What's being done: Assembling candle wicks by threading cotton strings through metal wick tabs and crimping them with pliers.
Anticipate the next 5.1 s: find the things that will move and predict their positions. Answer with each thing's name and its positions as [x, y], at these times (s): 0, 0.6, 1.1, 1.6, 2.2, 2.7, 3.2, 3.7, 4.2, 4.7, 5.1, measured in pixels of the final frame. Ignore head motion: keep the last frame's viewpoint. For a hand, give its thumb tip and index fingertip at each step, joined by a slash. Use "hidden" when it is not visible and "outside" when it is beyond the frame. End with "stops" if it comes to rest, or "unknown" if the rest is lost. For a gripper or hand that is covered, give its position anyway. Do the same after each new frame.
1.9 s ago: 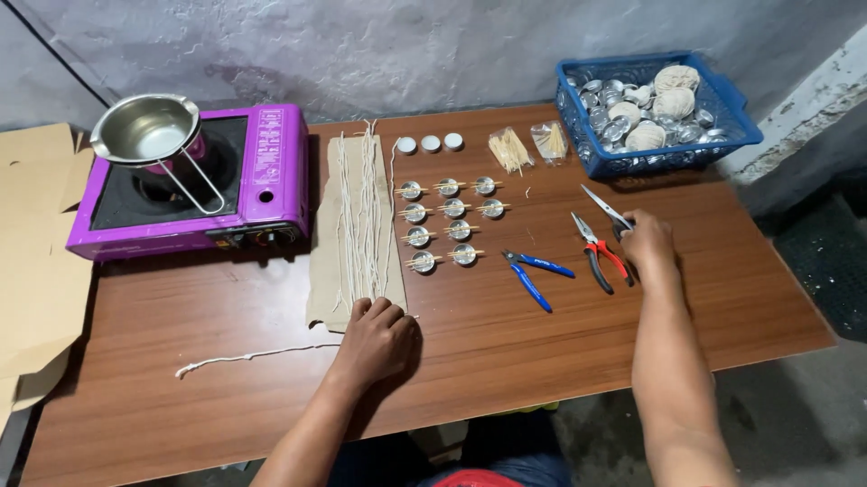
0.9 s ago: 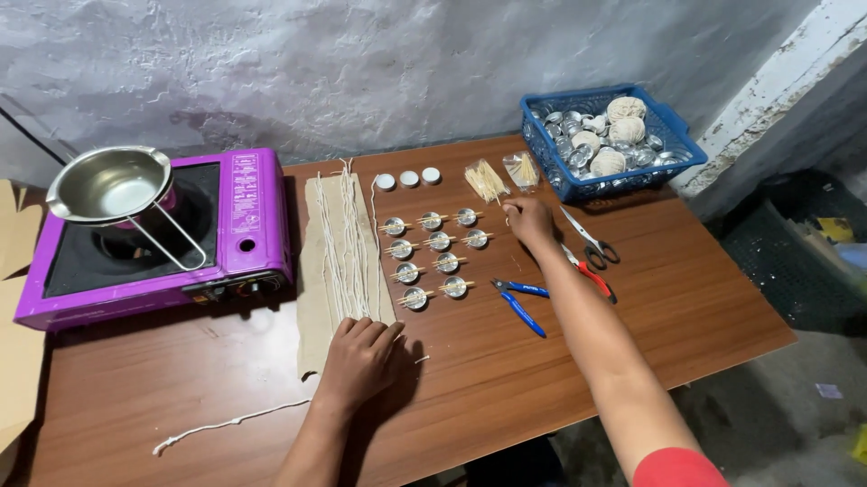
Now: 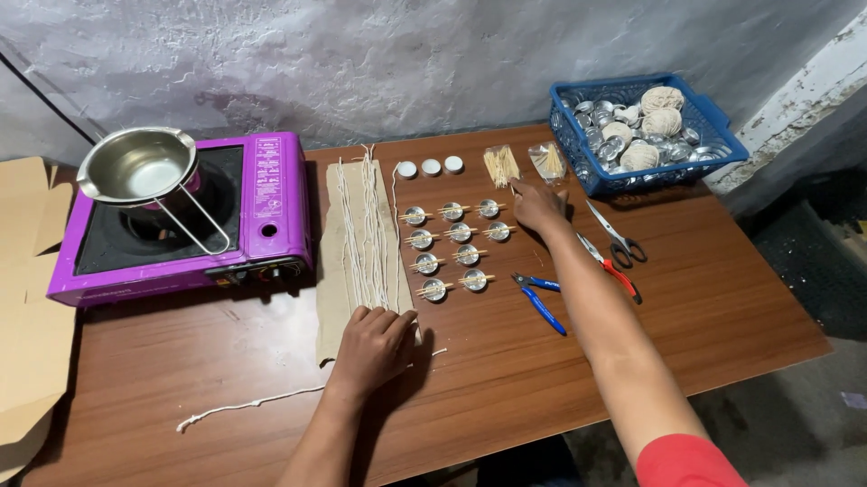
wooden toothpick wick holder: hidden hidden [516, 191] [520, 199] [456, 301] [437, 327] [438, 328] [440, 329] [438, 331] [438, 328] [438, 322]
left hand: [415, 325]/[415, 317] [413, 323]/[414, 318] [412, 323]/[413, 316] [413, 323]/[412, 317] [435, 324]/[429, 308] [439, 327]/[434, 322] [445, 330]/[438, 322] [446, 332]/[439, 322] [436, 325]/[431, 318] [438, 327]/[437, 327] [444, 329]/[443, 322]
right hand: [517, 197]/[508, 181] [526, 204]/[507, 191] [523, 205]/[526, 206] [523, 214]/[537, 205] [468, 321]/[465, 313] [448, 343]/[446, 338] [447, 337]/[440, 333] [449, 346]/[445, 340] [449, 342]/[444, 339] [444, 334]/[439, 332] [545, 257]/[544, 256]

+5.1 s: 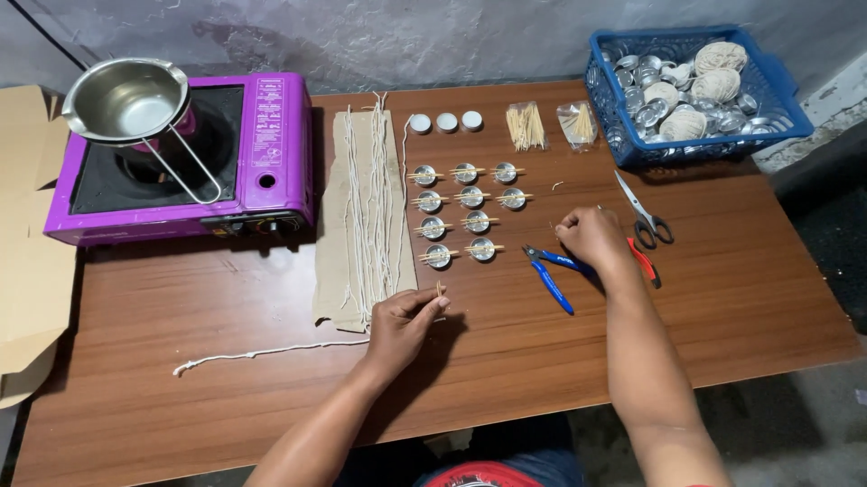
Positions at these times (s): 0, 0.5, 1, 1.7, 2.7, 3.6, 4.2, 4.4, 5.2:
wooden toothpick wick holder: [440, 291] [441, 290] [439, 290] [446, 293] [425, 281] [424, 281] [422, 280] [426, 281] [443, 298]
left hand: [446, 299]/[446, 292] [448, 299]/[447, 289] [446, 299]/[445, 290] [453, 303]/[451, 294] [429, 290]/[426, 284] [427, 290]/[424, 283] [425, 289]/[422, 283] [428, 289]/[425, 283] [444, 304]/[444, 297]
right hand: [562, 230]/[562, 229] [566, 231]/[564, 238] [564, 228]/[567, 224] [462, 300]/[463, 296] [462, 316]/[469, 319] [456, 308]/[457, 309] [448, 305]/[447, 306] [461, 311]/[469, 306] [455, 314]/[460, 310]

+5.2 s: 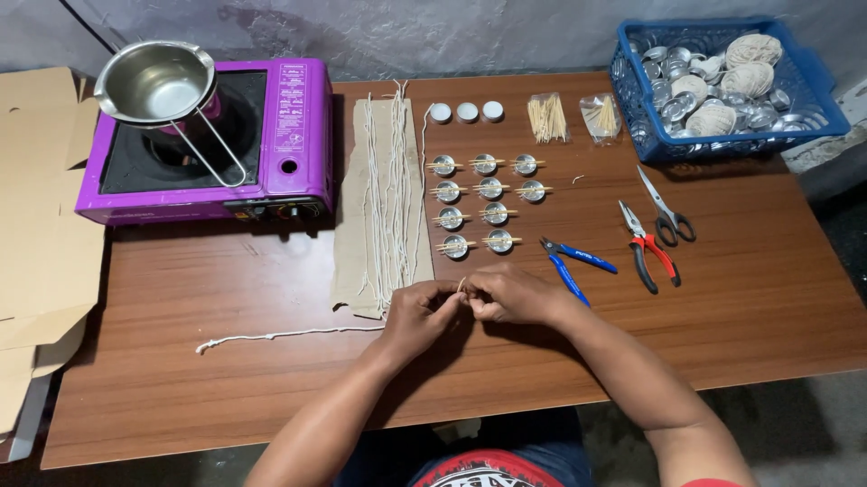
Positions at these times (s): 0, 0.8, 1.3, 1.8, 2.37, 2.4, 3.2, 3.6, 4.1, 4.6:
wooden toothpick wick holder: [461, 287] [451, 277] [455, 285] [462, 293] [456, 286] [455, 286] [458, 287] [463, 306] [462, 318] [453, 296]
left hand: [462, 293]/[462, 286] [459, 288]/[456, 279] [459, 293]/[457, 281] [466, 299]/[466, 287] [456, 289]/[455, 282] [455, 289]/[455, 281] [455, 294]/[457, 290] [456, 311]/[457, 310] [459, 319]/[456, 321] [448, 297]/[452, 296]
right hand: [472, 304]/[477, 300] [476, 279]/[474, 272] [468, 293]/[467, 290] [464, 288]/[464, 286] [462, 290]/[459, 286] [462, 290]/[459, 285] [458, 296]/[457, 292] [467, 304]/[465, 305] [462, 309]/[469, 311] [457, 297]/[454, 294]

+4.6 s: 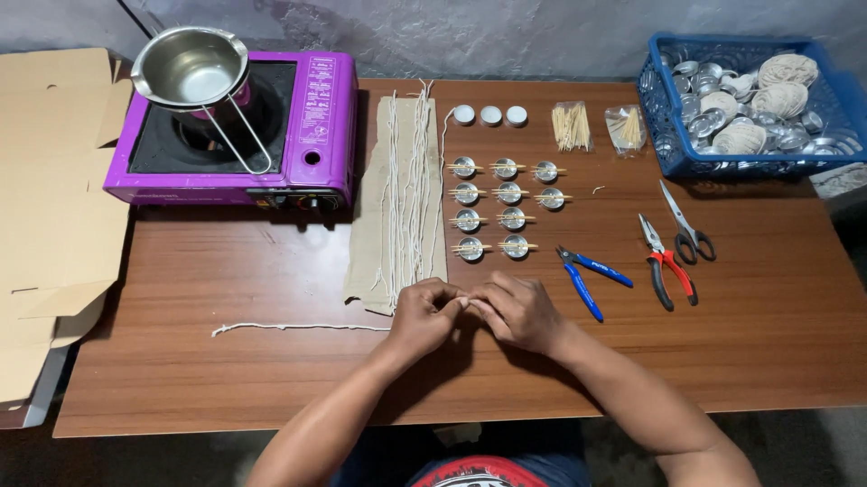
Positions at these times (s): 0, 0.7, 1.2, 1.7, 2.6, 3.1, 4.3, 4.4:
wooden toothpick wick holder: [467, 299] [469, 288] [462, 281] [475, 291] [472, 295] [473, 296] [469, 312] [469, 311]
left hand: [462, 299]/[466, 299] [470, 298]/[470, 293] [460, 283]/[457, 281] [468, 296]/[466, 298] [460, 293]/[463, 296] [469, 298]/[470, 296] [465, 311]/[466, 317] [464, 313]/[467, 315]
right hand: [472, 300]/[469, 297] [477, 292]/[475, 292] [478, 291]/[471, 286] [481, 299]/[474, 291] [480, 295]/[471, 290] [486, 298]/[474, 300] [475, 316]/[469, 321] [477, 316]/[470, 321]

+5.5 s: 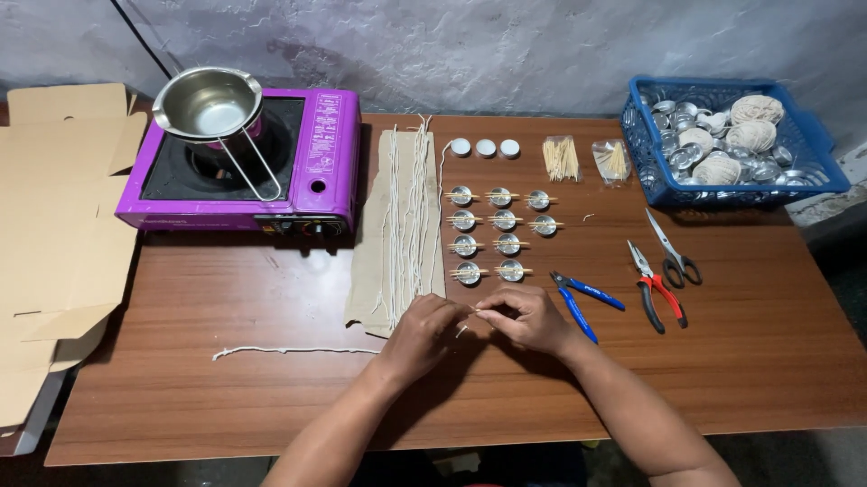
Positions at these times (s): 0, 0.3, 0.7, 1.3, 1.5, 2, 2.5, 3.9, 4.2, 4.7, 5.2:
red and black needle-nose pliers: [649, 279] [649, 279] [649, 279] [649, 279] [649, 279] [649, 279] [648, 277] [502, 334] stops
left hand: [463, 325]/[470, 315] [468, 324]/[471, 312] [471, 324]/[471, 311] [471, 327]/[469, 313] [465, 326]/[467, 321] [465, 322]/[469, 317] [464, 317]/[470, 314] [461, 310]/[463, 306] stops
right hand: [480, 315]/[478, 307] [481, 312]/[478, 309] [480, 312]/[477, 309] [479, 314]/[476, 310] [478, 318]/[476, 315] [525, 292]/[524, 283] [635, 290]/[655, 299] [509, 347]/[514, 362] [507, 352]/[515, 365] [509, 352]/[517, 364] [506, 355]/[524, 359]

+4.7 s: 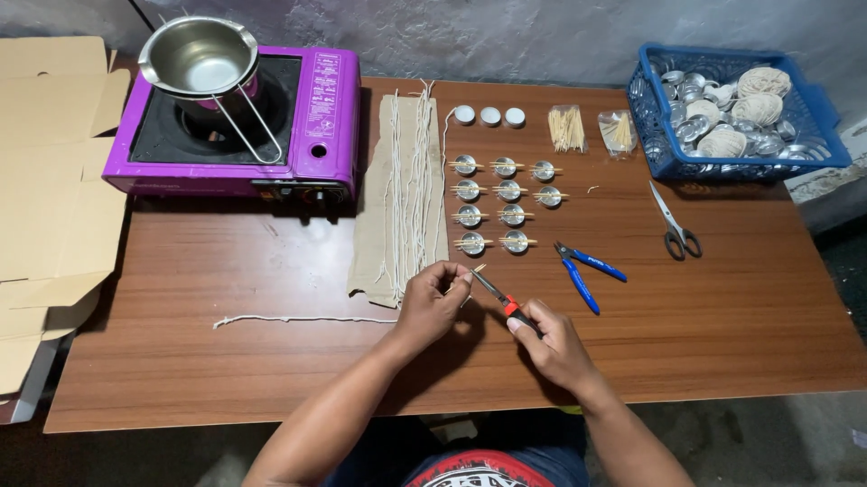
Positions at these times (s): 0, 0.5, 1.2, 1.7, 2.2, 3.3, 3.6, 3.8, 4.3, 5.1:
wooden toothpick wick holder: [475, 272] [475, 272] [479, 277] [487, 290] [489, 297] [487, 305] stops
left hand: [468, 279]/[469, 277] [468, 278]/[469, 275] [473, 282]/[476, 282] [482, 297]/[484, 300] [481, 305]/[482, 308] [481, 312]/[479, 317] stops
right hand: [513, 322]/[521, 334] [510, 324]/[529, 329] [521, 324]/[541, 328] [522, 319]/[537, 321] [516, 328]/[528, 328] [517, 342]/[528, 332] [516, 343]/[528, 325] [518, 343]/[526, 327] [521, 344]/[528, 323] [520, 346]/[527, 331]

